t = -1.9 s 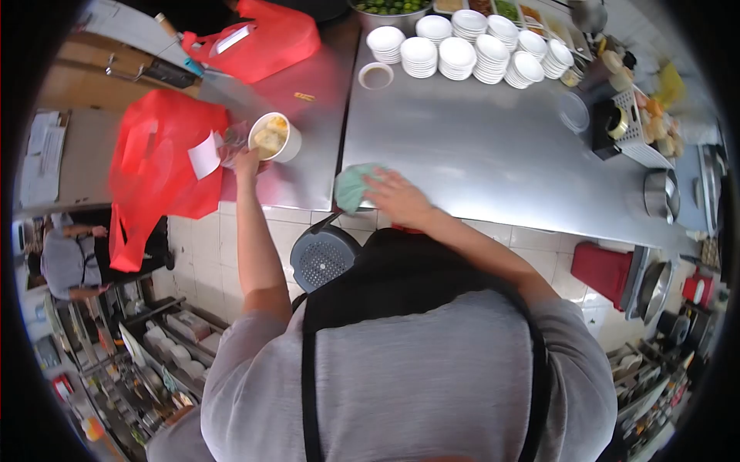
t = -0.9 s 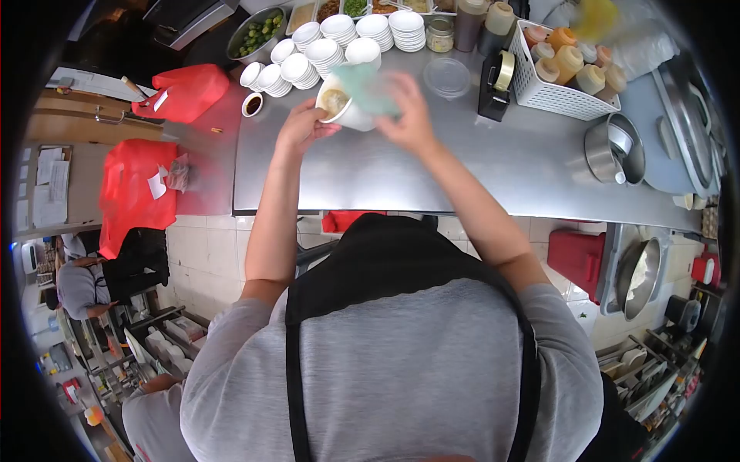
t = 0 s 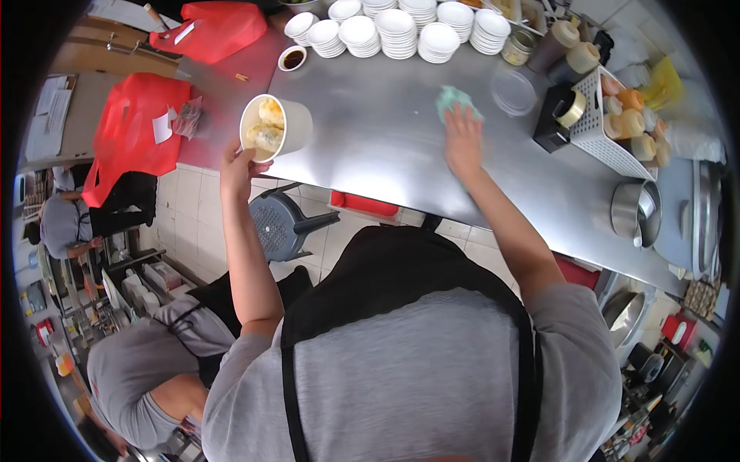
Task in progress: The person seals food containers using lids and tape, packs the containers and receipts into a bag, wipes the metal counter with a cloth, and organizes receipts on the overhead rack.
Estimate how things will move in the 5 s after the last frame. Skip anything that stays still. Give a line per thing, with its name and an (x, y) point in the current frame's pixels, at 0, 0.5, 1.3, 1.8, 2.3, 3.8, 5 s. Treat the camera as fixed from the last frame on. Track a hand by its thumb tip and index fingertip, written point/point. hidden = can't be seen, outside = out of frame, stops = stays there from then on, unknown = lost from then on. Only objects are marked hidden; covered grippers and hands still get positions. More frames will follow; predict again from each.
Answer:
green cloth: (456, 104) (307, 219) (503, 171) stops
white paper food container: (274, 126) (237, 147) (423, 130) (423, 132) (422, 135) (432, 122) (412, 137)
clear plastic lid: (513, 92) (513, 92) (477, 90) (423, 129) (423, 132) (433, 120) (409, 135)
left hand: (252, 151)/(255, 134) (222, 170)/(223, 155) (390, 117)/(395, 114) (405, 109)/(405, 106) (412, 100)/(413, 110) (548, 121)/(543, 115) (368, 114)/(364, 116)
right hand: (451, 134)/(449, 111) (306, 202)/(291, 201) (480, 123)/(476, 117) (441, 112)/(453, 100) (442, 108)/(441, 115) (517, 224)/(512, 221) (456, 131)/(449, 131)

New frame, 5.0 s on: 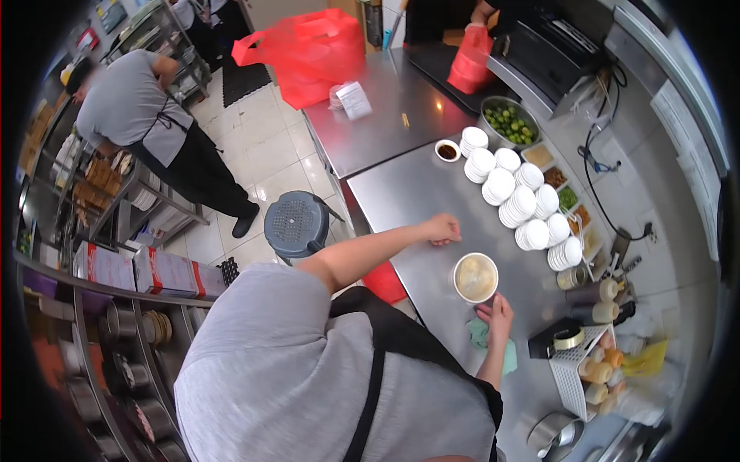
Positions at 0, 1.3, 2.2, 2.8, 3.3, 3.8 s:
white paper food container: (475, 278) (286, 39) (297, 34) stops
clear plastic lid: (475, 276) (299, 35) stops
receipt with clear condiment packet: (353, 100) (353, 100) (340, 105) stops
left hand: (460, 238)/(455, 236) (247, 57)/(245, 46) (318, 107)/(319, 109) (321, 100)/(323, 102) stops
right hand: (497, 297)/(492, 293) (314, 33)/(317, 35) (340, 101)/(344, 104) stops

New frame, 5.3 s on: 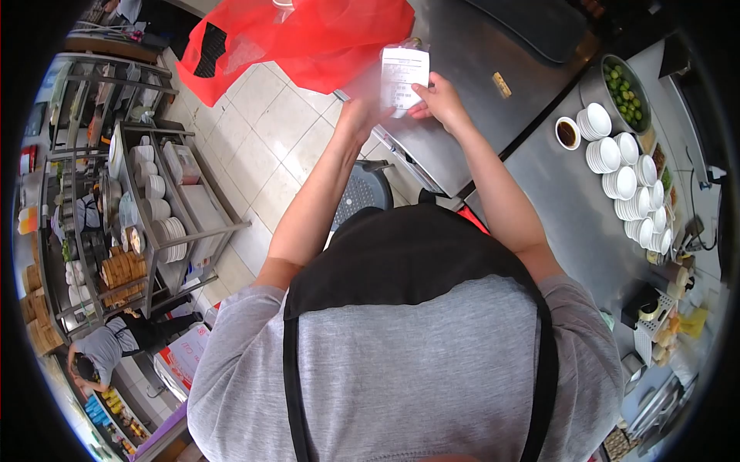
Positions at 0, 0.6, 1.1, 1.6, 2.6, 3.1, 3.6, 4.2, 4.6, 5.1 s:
receipt with clear condiment packet: (405, 81) (404, 78) (413, 77) (395, 83) (365, 18) (358, 30) (388, 59) (386, 62) stops
red carrier bag: (318, 40) (318, 40) (318, 40) (318, 40) (344, 35) stops
left hand: (376, 95)/(381, 96) (373, 97)/(381, 99) (388, 111)/(389, 108) (332, 20)/outside (401, 93)/(401, 81) (424, 95)/(422, 78) (351, 79)/(362, 77) (368, 88)/(372, 85) stops
right hand: (413, 86)/(414, 84) (414, 83)/(415, 81) (422, 82)/(423, 83) (410, 51)/(400, 43) (389, 29)/(388, 25) (358, 21)/(353, 0) (414, 64)/(401, 61) (404, 78)/(395, 63) (404, 82)/(397, 67) (407, 85)/(399, 69)

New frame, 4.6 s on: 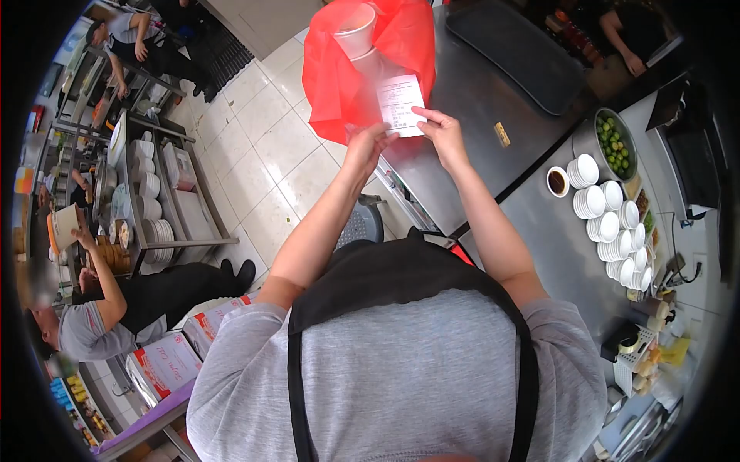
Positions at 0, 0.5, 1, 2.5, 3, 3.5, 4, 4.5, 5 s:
white paper food container: (355, 31) (355, 31) (355, 31) (355, 31) (356, 22) outside (344, 15) (353, 12) (347, 51)
clear plastic lid: (354, 20) (354, 20) (354, 20) (354, 20) (353, 15) outside (344, 8) (351, 6) (347, 45)
receipt with clear condiment packet: (401, 105) (402, 107) (403, 107) (366, 67) (379, 82) (385, 83) (387, 89) (373, 94) (373, 80)
red carrier bag: (364, 69) (364, 69) (364, 69) (364, 69) (364, 69) (364, 69) (364, 69) (364, 69) (381, 56)
left hand: (383, 124)/(389, 123) (384, 124)/(390, 123) (385, 119)/(390, 118) (294, 62)/(296, 62) (336, 37)/(341, 24) (321, 17)/(325, 6) (320, 29)/(334, 18) (335, 20)/(331, 3) (341, 72)/(344, 71)
right hand: (418, 125)/(413, 110) (421, 128)/(415, 112) (422, 128)/(416, 112) (521, 170)/(520, 163) (382, 38)/(378, 47) (374, 34)/(375, 34) (368, 35)/(364, 38) (382, 48)/(390, 28) (528, 249)/(537, 241)

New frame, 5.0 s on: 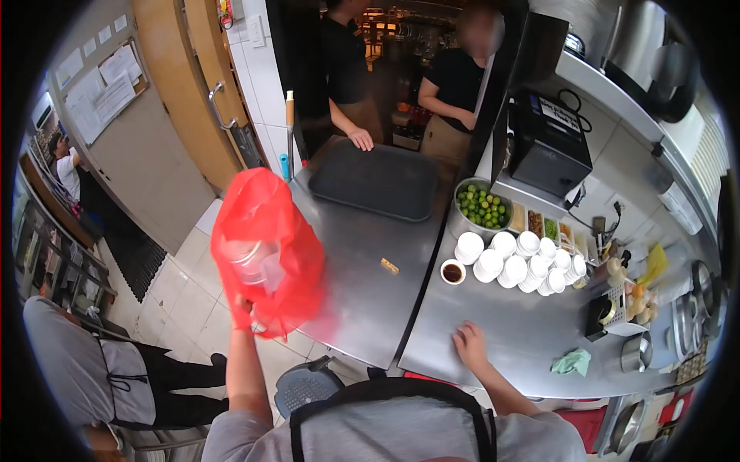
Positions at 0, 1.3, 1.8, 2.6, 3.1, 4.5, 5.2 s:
green cloth: (571, 363) (571, 363) (602, 384) (517, 348) (577, 348) (624, 367) (624, 367)
red carrier bag: (269, 252) (392, 234) (392, 234) (392, 234) (392, 234) hidden hidden
long white receipt: hidden hidden (680, 209) (680, 209) (680, 209) (664, 216) (660, 217)
left hand: (245, 273)/(247, 271) (376, 334)/(377, 327) (531, 332)/(527, 327) (664, 222)/(665, 212) (674, 201)/(676, 189) (669, 214)/(660, 207) (655, 252)/(653, 234)
right hand: (457, 338)/(460, 327) (566, 361)/(577, 356) (606, 383)/(616, 377) (514, 363)/(517, 347) (575, 343)/(583, 331) (672, 243)/(681, 216) (683, 254)/(687, 242)

